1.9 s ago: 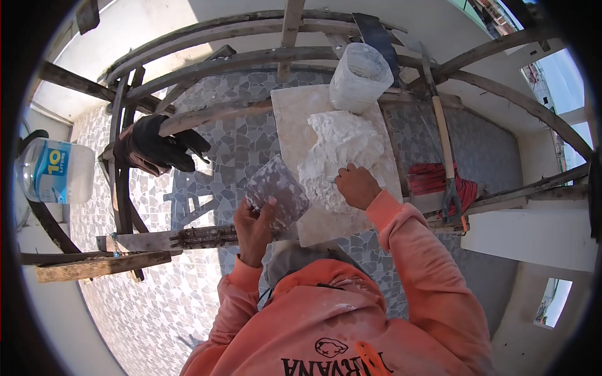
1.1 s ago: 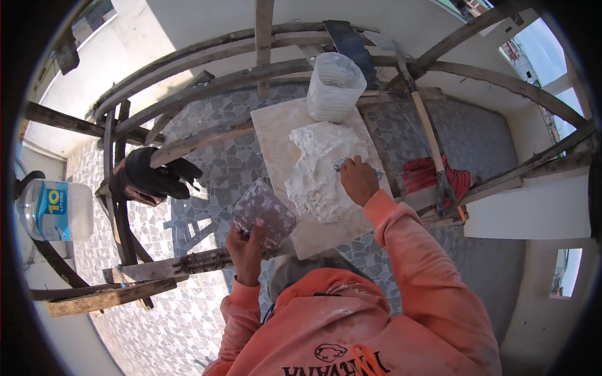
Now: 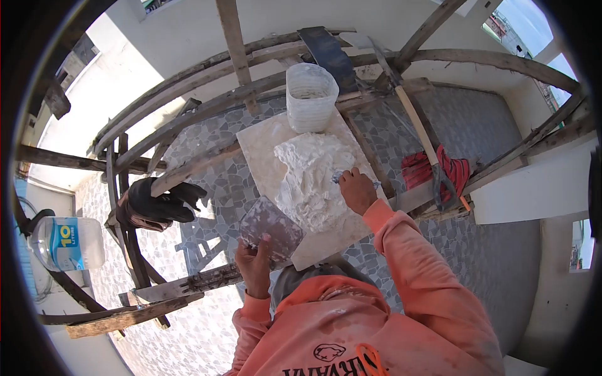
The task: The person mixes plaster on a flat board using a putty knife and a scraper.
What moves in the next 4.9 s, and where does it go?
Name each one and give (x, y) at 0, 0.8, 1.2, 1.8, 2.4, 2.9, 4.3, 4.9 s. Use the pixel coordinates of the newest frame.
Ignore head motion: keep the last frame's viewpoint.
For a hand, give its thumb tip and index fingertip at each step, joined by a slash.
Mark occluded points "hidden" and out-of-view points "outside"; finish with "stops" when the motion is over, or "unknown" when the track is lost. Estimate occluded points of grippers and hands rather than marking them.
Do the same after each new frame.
wide square metal scraper: (271, 228) (261, 214) (252, 211) (258, 212) (259, 213) (257, 213) stops
small blue putty knife: (343, 179) (339, 192) (340, 198) (348, 189) (334, 211) (342, 198) (331, 186) (329, 192)
left hand: (265, 237)/(259, 231) (256, 220)/(253, 213) (248, 218)/(245, 210) (254, 220)/(251, 212) (254, 222)/(252, 213) (253, 220)/(250, 213) stops
right hand: (345, 193)/(345, 188) (346, 206)/(341, 199) (349, 212)/(346, 205) (354, 204)/(351, 196) (349, 221)/(344, 212) (351, 210)/(348, 202) (341, 196)/(336, 189) (340, 206)/(335, 198)

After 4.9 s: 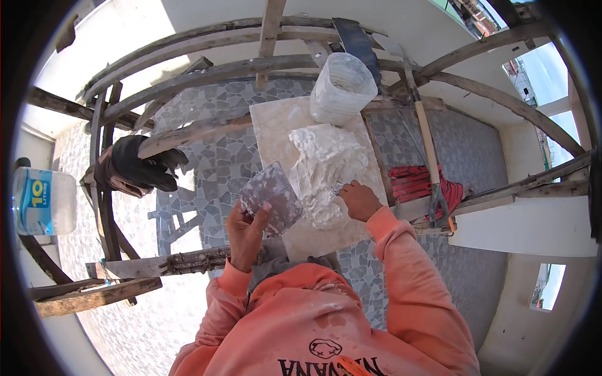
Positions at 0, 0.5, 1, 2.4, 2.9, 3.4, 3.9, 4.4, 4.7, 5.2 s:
small blue putty knife: (340, 189) (345, 176) (334, 183) (325, 181) (349, 184) (355, 179) (344, 190) (351, 187) (358, 194) (344, 194)
right hand: (349, 205)/(345, 196) (353, 191)/(349, 182) (340, 199)/(336, 192) (333, 195)/(329, 189) (359, 195)/(354, 186) (362, 198)/(357, 187) (357, 201)/(351, 191) (359, 202)/(355, 191) (363, 207)/(359, 198) (351, 211)/(345, 202)

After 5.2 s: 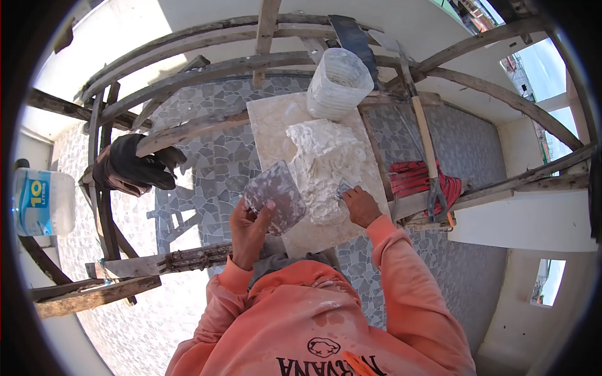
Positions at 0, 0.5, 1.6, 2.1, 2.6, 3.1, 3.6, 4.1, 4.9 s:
small blue putty knife: (344, 189) (356, 184) (352, 181) (345, 198) (337, 210) (349, 194) (338, 203) (353, 186) (360, 172)
right hand: (351, 206)/(345, 197) (363, 196)/(356, 187) (361, 194)/(354, 185) (354, 215)/(349, 204) (346, 223)/(342, 215) (357, 209)/(353, 199) (348, 219)/(342, 210) (360, 198)/(355, 188) (364, 189)/(359, 179)

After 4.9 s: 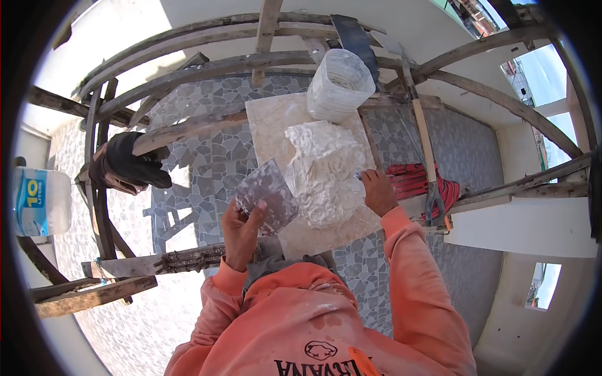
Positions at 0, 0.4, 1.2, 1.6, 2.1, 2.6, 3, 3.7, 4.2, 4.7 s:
small blue putty knife: (360, 176) (357, 176) (354, 179) (353, 183) (361, 180) (350, 175) (342, 182) (338, 179) (341, 185) (340, 174)
right hand: (364, 193)/(359, 183) (363, 194)/(358, 182) (360, 196)/(356, 185) (363, 197)/(357, 187) (367, 192)/(362, 183) (360, 189)/(356, 180) (350, 196)/(345, 188) (347, 191)/(345, 184) (352, 193)/(346, 186) (353, 187)/(348, 182)

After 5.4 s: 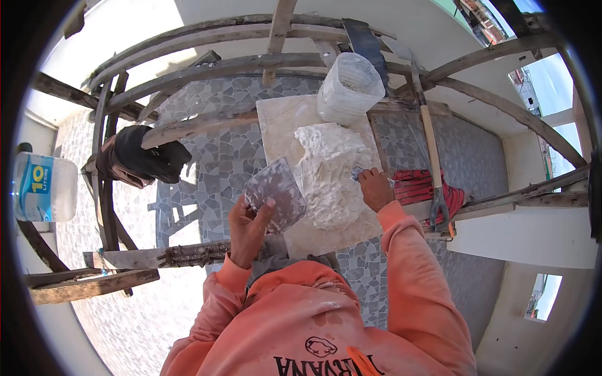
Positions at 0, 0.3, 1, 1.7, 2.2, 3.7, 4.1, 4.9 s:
wide square metal scraper: (276, 195) (269, 200) (317, 241) (309, 257) (308, 259) (308, 266) (305, 268) (305, 271)
small blue putty knife: (358, 173) (368, 172) (373, 168) (365, 175) (351, 193) (356, 189) (361, 206) (360, 177)
left hand: (271, 204)/(267, 191) (266, 209)/(262, 198) (318, 252)/(306, 245) (311, 268)/(299, 258) (309, 272)/(298, 261) (308, 277)/(297, 266) stops
right hand: (366, 187)/(363, 179) (373, 191)/(368, 181) (382, 179)/(377, 172) (376, 187)/(369, 180) (365, 204)/(358, 199) (370, 197)/(364, 191) (377, 212)/(367, 206) (372, 185)/(366, 179)

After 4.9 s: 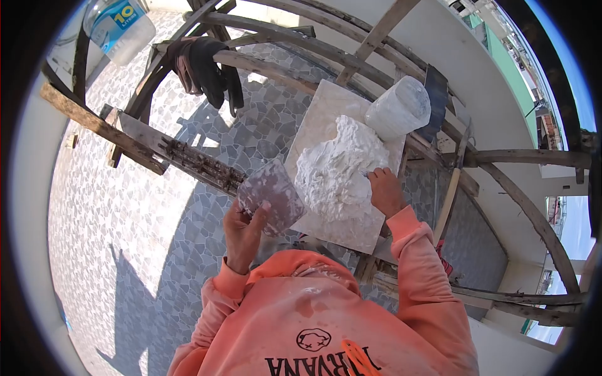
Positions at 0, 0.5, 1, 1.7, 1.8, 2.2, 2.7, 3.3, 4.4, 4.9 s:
wide square metal scraper: (271, 197) (274, 199) (273, 200) (272, 203) (272, 203) (272, 205) (276, 205) (273, 205) (273, 210) (277, 209)
small blue putty knife: (368, 175) (361, 175) (355, 189) (359, 187) (371, 174) (369, 172) (348, 185) (356, 169) (366, 166) (360, 173)
left hand: (266, 206)/(263, 192) (268, 208)/(266, 193) (267, 209)/(264, 194) (268, 213)/(264, 198) (268, 212)/(265, 197) (268, 213)/(264, 198) (272, 215)/(267, 200) (269, 215)/(265, 200) (269, 221)/(267, 207) (271, 219)/(268, 204)
right hand: (374, 189)/(372, 180) (364, 193)/(364, 187) (367, 198)/(364, 191) (370, 199)/(365, 190) (377, 190)/(371, 179) (377, 187)/(372, 175) (361, 199)/(355, 191) (365, 184)/(361, 174) (373, 180)/(369, 171) (366, 192)/(362, 183)

